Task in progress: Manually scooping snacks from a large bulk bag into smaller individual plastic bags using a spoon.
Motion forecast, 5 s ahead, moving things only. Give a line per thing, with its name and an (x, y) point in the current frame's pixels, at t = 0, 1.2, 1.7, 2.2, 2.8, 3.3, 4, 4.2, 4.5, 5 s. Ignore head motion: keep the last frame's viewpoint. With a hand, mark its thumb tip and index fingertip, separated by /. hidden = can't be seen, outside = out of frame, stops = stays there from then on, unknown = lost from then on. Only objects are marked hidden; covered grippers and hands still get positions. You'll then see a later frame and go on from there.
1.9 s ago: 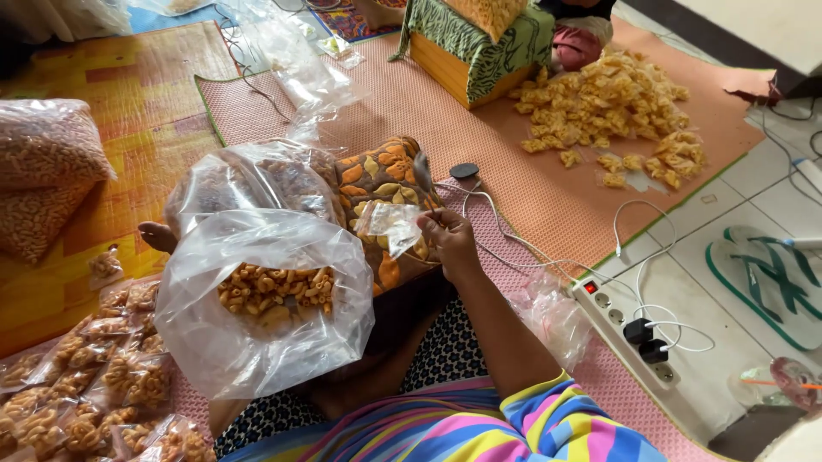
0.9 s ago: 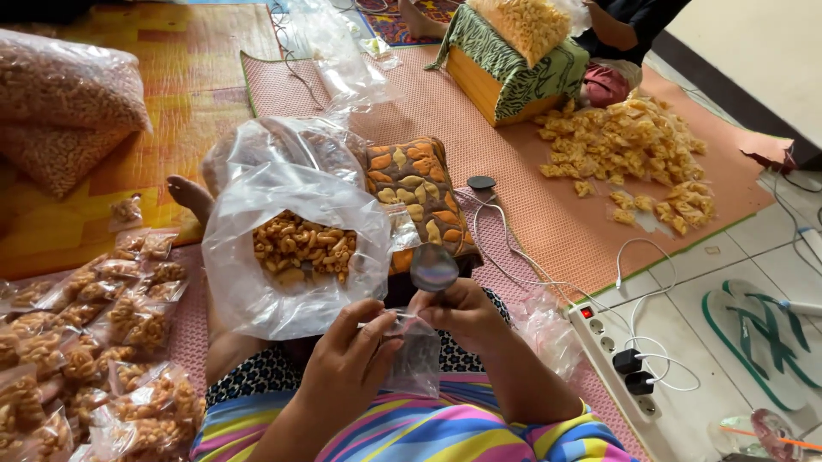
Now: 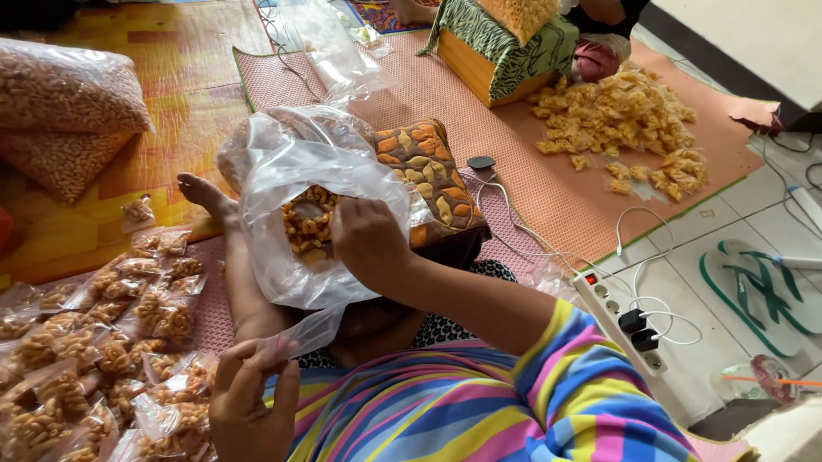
metal spoon: (321, 216) hidden (338, 241) (355, 256) (376, 259) (385, 235) (366, 214) (362, 210) (381, 205) (382, 238)
small clear zip bag: (301, 338) (319, 383) (324, 383) (333, 357) (329, 340) (336, 321) (373, 251) (370, 251) (375, 245) (356, 261)
left hand: (296, 372)/(287, 346) (306, 370)/(307, 358) (313, 364)/(315, 351) (323, 337)/(326, 326) (327, 310)/(327, 304) (341, 283)/(343, 277) (363, 252)/(362, 250) (360, 251)/(361, 244) (364, 246)/(363, 242) (368, 273)/(321, 223)
right hand: (345, 231)/(348, 222) (356, 251)/(362, 253) (366, 258)/(370, 258) (380, 267)/(379, 262) (417, 240)/(402, 241) (417, 210)/(406, 216) (390, 185)/(395, 182) (391, 189)/(394, 186) (407, 196)/(419, 194) (419, 239)/(422, 233)

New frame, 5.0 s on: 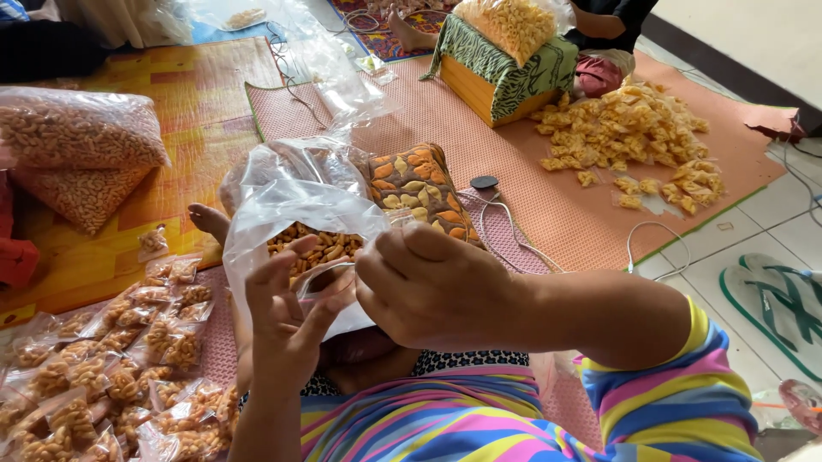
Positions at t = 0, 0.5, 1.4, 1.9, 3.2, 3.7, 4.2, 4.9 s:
metal spoon: (337, 275) (330, 304) (290, 347) (336, 273) (346, 323) (330, 375) (335, 278) (329, 287)
small clear zip bag: (326, 294) (316, 317) (285, 353) (252, 376) (310, 401) (325, 402) (305, 398) (307, 393)
left hand: (340, 305)/(289, 258) (342, 336)/(328, 283) (309, 364)/(279, 307) (285, 378)/(249, 327) (329, 414)/(327, 347) (342, 426)/(356, 351) (333, 420)/(328, 350) (334, 413)/(328, 349)
right hand: (376, 274)/(378, 268) (365, 303)/(357, 285) (321, 364)/(317, 344) (365, 278)/(371, 275) (395, 298)/(382, 299) (366, 359)/(370, 354) (360, 282)/(367, 282) (350, 297)/(348, 292)

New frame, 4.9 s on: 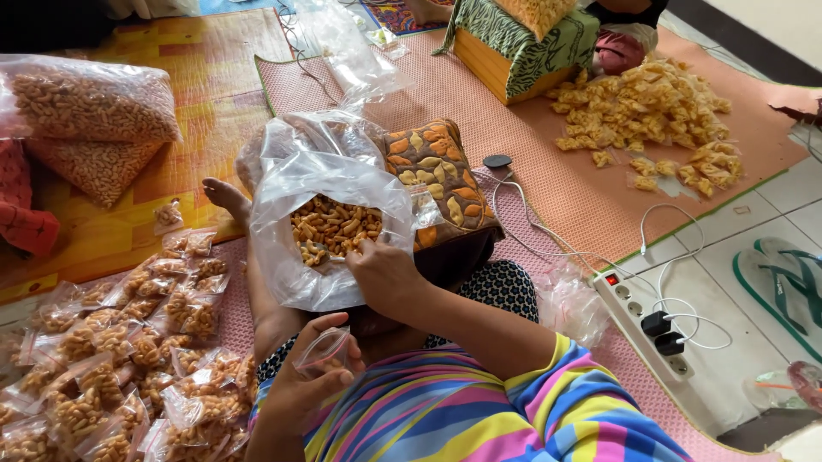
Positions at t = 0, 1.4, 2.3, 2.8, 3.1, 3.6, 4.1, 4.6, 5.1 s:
metal spoon: (344, 259) (369, 318) (340, 332) (338, 350) (340, 257) (329, 255) (350, 261) (361, 275) (355, 316)
small clear zip bag: (325, 358) (347, 362) (337, 361) (339, 363) (314, 364) (316, 358) (320, 356) (329, 359) (336, 361)
left hand: (351, 378)/(344, 318) (362, 389)/(374, 339) (364, 387)/(358, 316) (367, 383)/(361, 321) (337, 371)/(329, 322) (331, 362)/(326, 317) (335, 361)/(328, 314) (345, 367)/(347, 317) (352, 381)/(359, 329)
right hand: (365, 269)/(363, 264) (401, 290)/(401, 295) (388, 323)/(370, 306) (380, 337)/(366, 320) (374, 254)/(381, 258) (353, 264)/(357, 265) (383, 276)/(383, 273) (400, 265)/(393, 267) (394, 292)/(389, 296)

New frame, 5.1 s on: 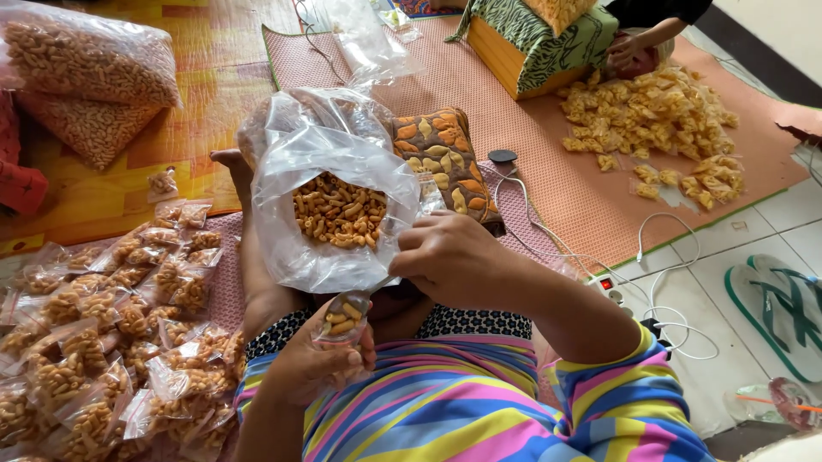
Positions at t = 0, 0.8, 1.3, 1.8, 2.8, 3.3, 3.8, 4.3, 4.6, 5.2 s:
metal spoon: (367, 294) (374, 309) (362, 308) (371, 306) (373, 302) (380, 307) (380, 312) (376, 318) (376, 318) (363, 341)
small clear zip bag: (340, 339) (359, 339) (359, 337) (363, 333) (369, 328) (380, 330) (378, 328) (381, 335) (381, 337) (375, 353)
left hand: (357, 360)/(365, 309) (376, 355)/(385, 297) (364, 330)/(360, 304) (349, 323)/(353, 317) (359, 319)/(363, 312) (370, 323)/(365, 303) (360, 321)/(356, 311) (359, 325)/(357, 311) (360, 325)/(360, 314) (365, 351)/(368, 332)
right hand: (408, 273)/(403, 276) (421, 307)/(409, 286) (384, 318)/(384, 305) (389, 314)/(391, 306) (386, 314)/(384, 303) (386, 315)/(388, 306) (389, 317)/(391, 308) (390, 319)/(390, 310) (391, 321)/(392, 313) (381, 334)/(386, 328)

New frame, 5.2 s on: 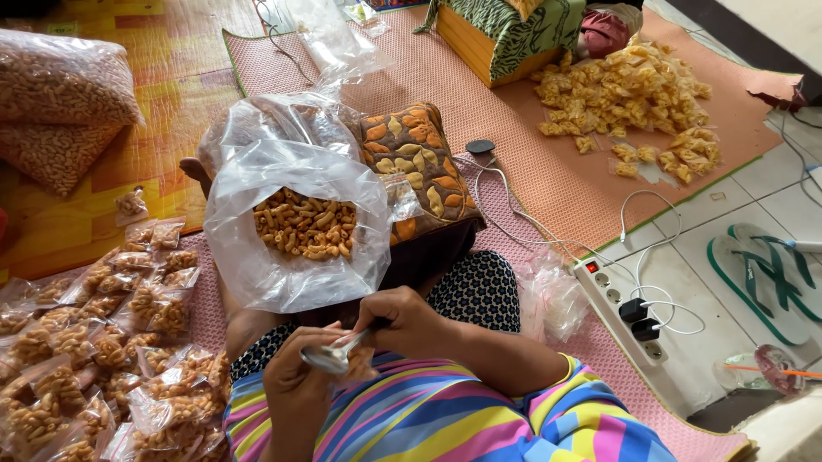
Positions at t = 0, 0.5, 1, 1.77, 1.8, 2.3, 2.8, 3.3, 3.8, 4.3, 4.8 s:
metal spoon: (342, 352) (411, 187) (415, 183) (429, 296) (424, 301) (378, 305) (366, 313) (342, 330) (339, 339) (356, 283) (360, 274)
small clear zip bag: (355, 363) (145, 399) (133, 421) hidden hidden hidden hidden hidden hidden hidden hidden
small clear zip bag: (401, 199) (401, 200) (400, 194) (359, 310) (355, 313) (351, 344) (343, 334) (332, 339) (331, 337) (342, 358) (324, 358)
left hand: (344, 362)/(345, 343) (140, 405)/(144, 410) (154, 419)/(140, 416) (347, 349)/(319, 310) (348, 349)/(315, 310) (334, 348)/(337, 324) (339, 343)/(332, 325) (347, 343)/(329, 317) (341, 354)/(343, 336) (333, 387)/(333, 391) (302, 396)/(302, 376)
right hand: (360, 342)/(364, 336) (414, 198)/(429, 200) (419, 203)/(422, 183) (382, 323)/(383, 303) (380, 325)/(382, 304) (376, 316)/(361, 305) (367, 330)/(371, 320) (351, 342)/(357, 336) (351, 334)/(356, 330) (354, 313)/(339, 301) (358, 322)/(340, 294)

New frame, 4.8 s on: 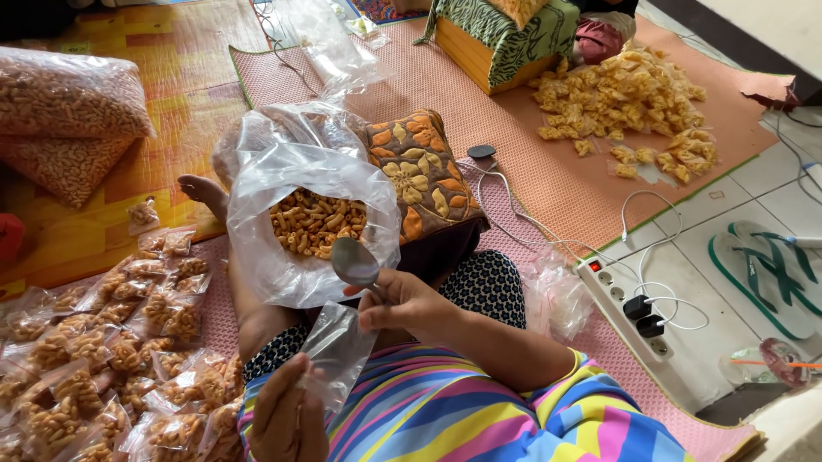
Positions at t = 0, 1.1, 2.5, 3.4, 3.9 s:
metal spoon: (366, 275) (327, 231) (358, 255) (346, 233) (339, 257)
small clear zip bag: (334, 355) (291, 382) (324, 305) (283, 343) (294, 342)
left hand: (313, 395)/(313, 375) (308, 390)/(265, 379) (346, 299)/(305, 243) (318, 345)/(251, 304) (328, 342)/(268, 302)
right hand: (366, 321)/(348, 295) (341, 252)/(344, 254) (387, 230)/(387, 237) (372, 244)/(376, 240) (360, 268)/(361, 266)

